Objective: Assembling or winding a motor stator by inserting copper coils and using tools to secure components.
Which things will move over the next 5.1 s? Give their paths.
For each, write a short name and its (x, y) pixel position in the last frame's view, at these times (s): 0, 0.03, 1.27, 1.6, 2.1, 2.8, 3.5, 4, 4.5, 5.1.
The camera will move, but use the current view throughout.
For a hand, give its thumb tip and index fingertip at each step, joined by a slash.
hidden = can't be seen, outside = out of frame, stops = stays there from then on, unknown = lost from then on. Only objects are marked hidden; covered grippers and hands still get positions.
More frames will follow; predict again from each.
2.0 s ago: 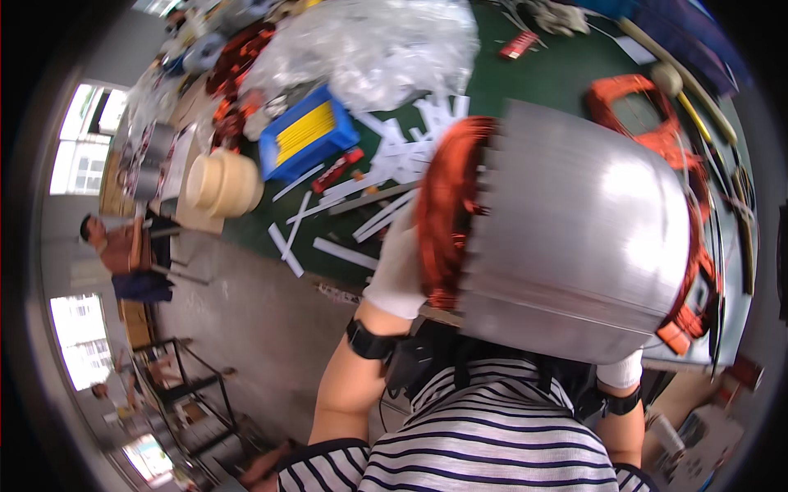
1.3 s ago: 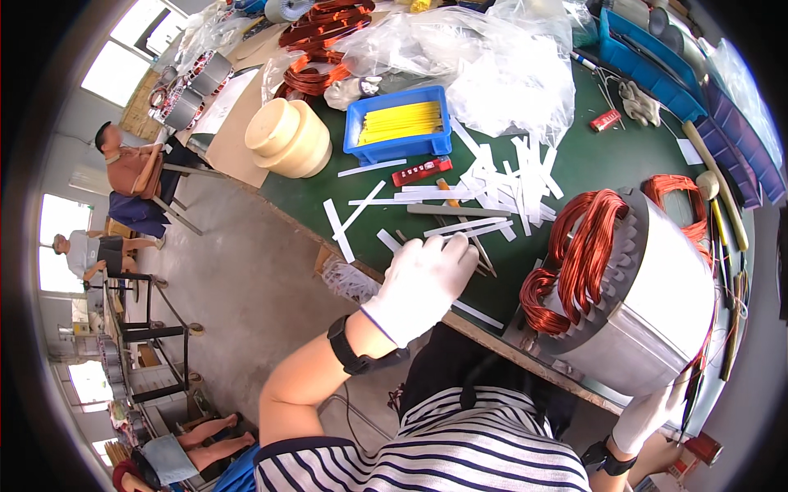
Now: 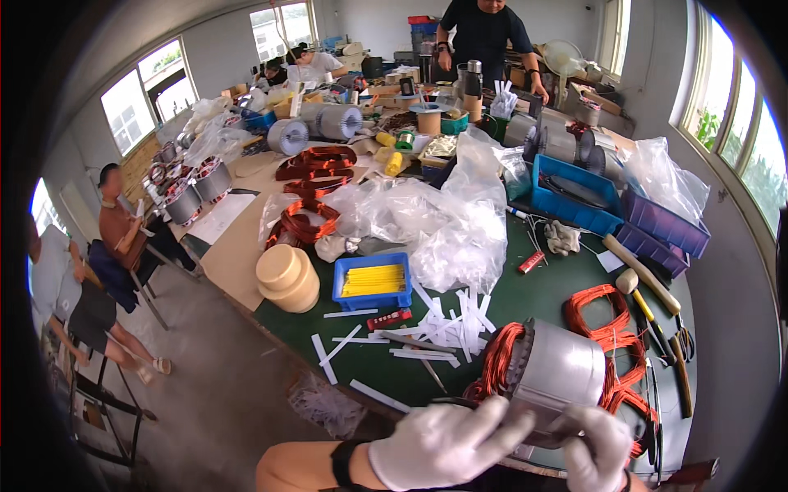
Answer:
steel motor stator with copper windings: (554, 375) (554, 375) (534, 373) (537, 377) (543, 377) (537, 392) (428, 371) (509, 375) stops
black-handled steel rod tool: (649, 412) (649, 412) hidden hidden hidden hidden (648, 399) (642, 426) (603, 449) (605, 437)
needle-nose pliers: (453, 401) (437, 398) (439, 336) (439, 345) (438, 359) (437, 377) hidden hidden hidden hidden
left hand: (486, 434)/(519, 413) (466, 427)/(496, 406) (462, 367)/(466, 354) (468, 348)/(466, 344) (461, 356)/(461, 350) (414, 380)/(427, 363) (376, 379)/(370, 353) (493, 414)/(468, 369) (592, 446)/(608, 426) (589, 436)/(604, 418)
right hand: (561, 432)/(558, 403) (567, 426)/(566, 395) (580, 403)/(580, 343) (578, 406)/(583, 341) (581, 408)/(586, 340) (572, 421)/(584, 351) (634, 439)/(647, 424) (646, 470)/(650, 456) (614, 459)/(613, 451) (616, 446)/(615, 438)

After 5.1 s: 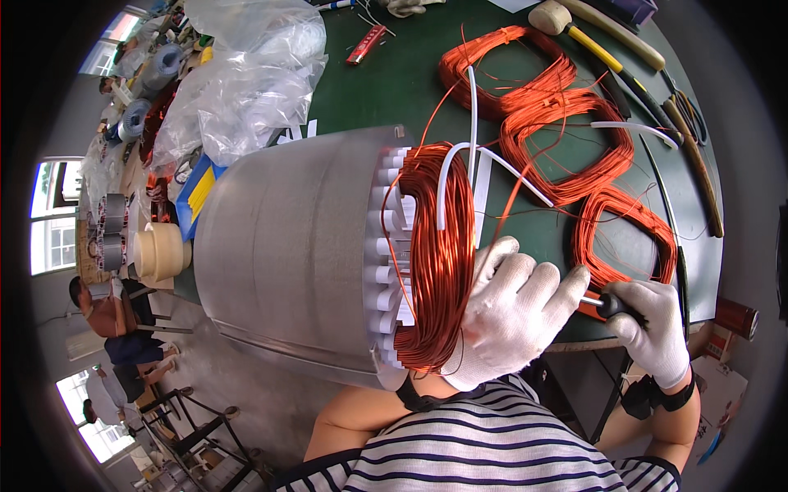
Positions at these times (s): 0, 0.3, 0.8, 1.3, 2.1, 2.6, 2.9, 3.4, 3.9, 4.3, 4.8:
black-handled steel rod tool: (589, 300) (590, 295) (564, 269) (494, 288) (497, 271) (590, 307) (587, 312) (593, 310) (586, 304) (586, 311) (558, 300)
left hand: (555, 301)/(577, 271) (558, 298)/(576, 272) (305, 324)/(240, 167) (274, 313)/(219, 170) (584, 334)/(605, 299) (556, 309)/(583, 275) (556, 311)/(583, 278) (560, 317)/(587, 284) (555, 306)/(580, 279) (549, 316)/(578, 286) (549, 386)/(576, 372)
right hand: (603, 333)/(610, 295) (597, 329)/(614, 290) (610, 304)/(630, 258) (551, 318)/(575, 262) (584, 337)/(606, 292) (582, 338)/(606, 294) (580, 343)/(605, 300) (581, 340)/(612, 294) (582, 337)/(613, 294) (577, 343)/(606, 299) (593, 341)/(621, 282)

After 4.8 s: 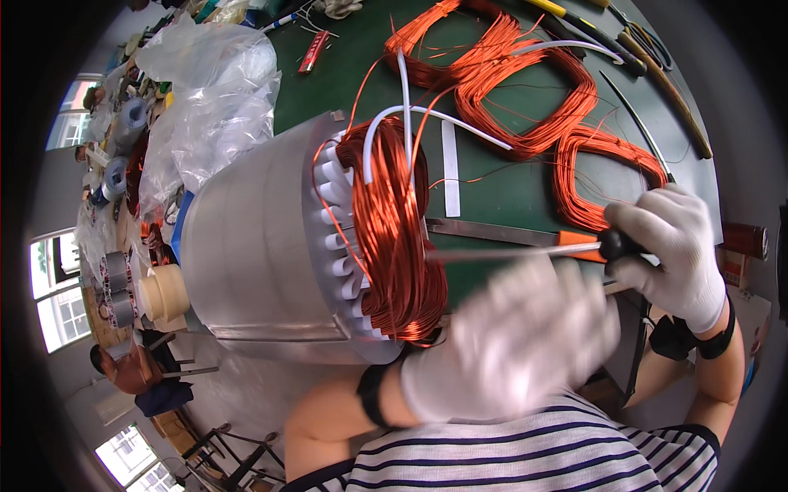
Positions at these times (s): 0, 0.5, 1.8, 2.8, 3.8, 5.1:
steel motor stator with copper windings: (305, 240) (313, 239) (310, 250) (310, 250) (326, 251) (429, 193)
black-handled steel rod tool: (554, 250) (547, 251) (581, 266) (583, 221) (551, 240) (579, 190)
left hand: (564, 340)/(588, 319) (297, 381)/(241, 308) (554, 269)/(564, 237) (562, 243)/(569, 202) (263, 297)/(252, 268) (353, 213)/(355, 179)
right hand: (600, 284)/(615, 217) (591, 285)/(603, 242) (583, 299)/(598, 255) (601, 253)/(613, 207) (615, 252)/(614, 194) (618, 215)/(630, 189)

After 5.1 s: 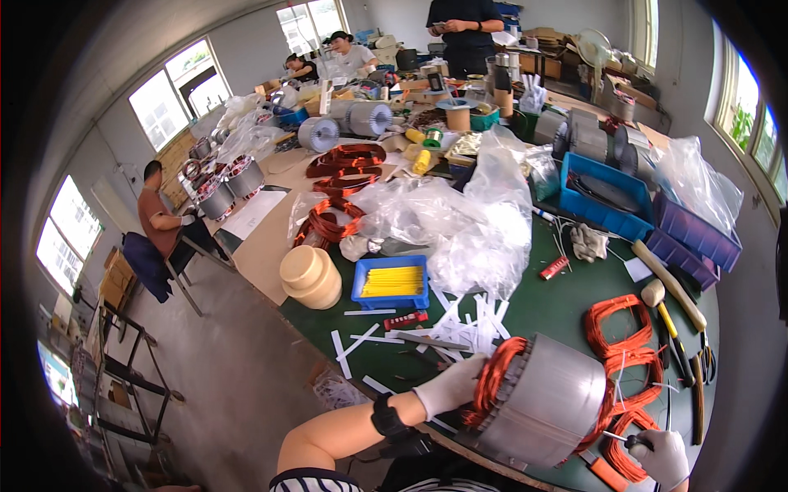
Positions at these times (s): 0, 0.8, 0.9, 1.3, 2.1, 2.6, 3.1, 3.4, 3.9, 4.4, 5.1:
black-handled steel rod tool: (616, 437) hidden hidden hidden hidden hidden hidden hidden hidden (606, 436) (587, 433)
yellow slot wedge strip: hidden hidden hidden hidden hidden hidden (483, 379) (489, 375) (508, 396) (492, 389) hidden
left hand: (488, 378)/(503, 359) (510, 376)/(508, 372) (508, 376)/(505, 369) (514, 373)/(511, 363) (405, 290)/(408, 287) (425, 338)/(431, 332) (465, 405)/(483, 392) (477, 395)/(490, 382) (479, 385)/(467, 382) (472, 382)/(471, 379) outside/(605, 481)
right hand: (628, 454)/(641, 444) (625, 432)/(631, 426) (624, 433)/(628, 424) (624, 423)/(633, 409) (622, 434)/(631, 427) (633, 449)/(641, 440) (634, 470)/(652, 442) (637, 459)/(643, 452) (607, 451)/(627, 433) (608, 445)/(619, 443) (600, 445)/(606, 451)

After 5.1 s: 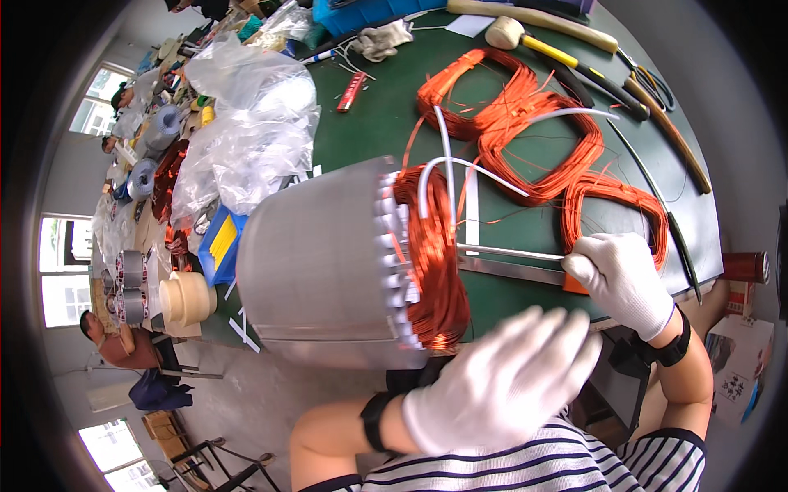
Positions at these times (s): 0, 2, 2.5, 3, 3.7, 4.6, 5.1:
steel motor stator with copper windings: (345, 262) (345, 262) (369, 269) (384, 267) (397, 240) (380, 260) (380, 260)
black-handled steel rod tool: (532, 255) (524, 256) (560, 231) (574, 215) hidden hidden hidden
left hand: (564, 376)/(585, 340) (433, 366)/(417, 329) (370, 284)/(307, 218) (400, 258)/(327, 192) (431, 228)/(394, 173) (318, 291)/(305, 284) (163, 263)/(165, 259)
right hand: (560, 265)/(581, 266) (559, 262)/(589, 255) (588, 239)/(596, 212) (609, 217)/(611, 205) (605, 202)/(609, 190) (492, 175)/(485, 157) (467, 189)/(468, 172)

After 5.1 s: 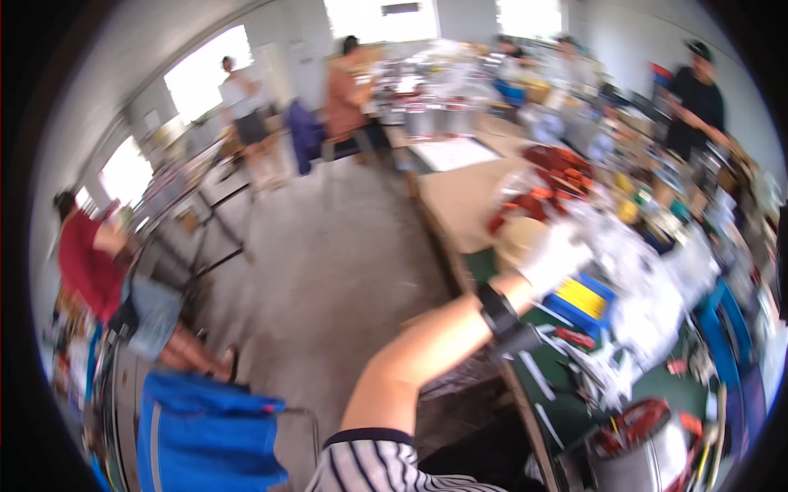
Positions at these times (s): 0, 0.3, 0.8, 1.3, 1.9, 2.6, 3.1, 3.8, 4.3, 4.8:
black-handled steel rod tool: hidden hidden hidden hidden outside outside (642, 487) (644, 491) outside outside
left hand: (584, 252)/(581, 249) (607, 195)/(602, 182) (595, 195)/(595, 194) (607, 246)/(600, 218) (656, 480)/(684, 443) (675, 464)/(678, 412) (686, 445)/(683, 393) (683, 446)/(688, 412) outside outside
right hand: (635, 456)/(644, 452) outside outside outside outside outside outside outside outside outside

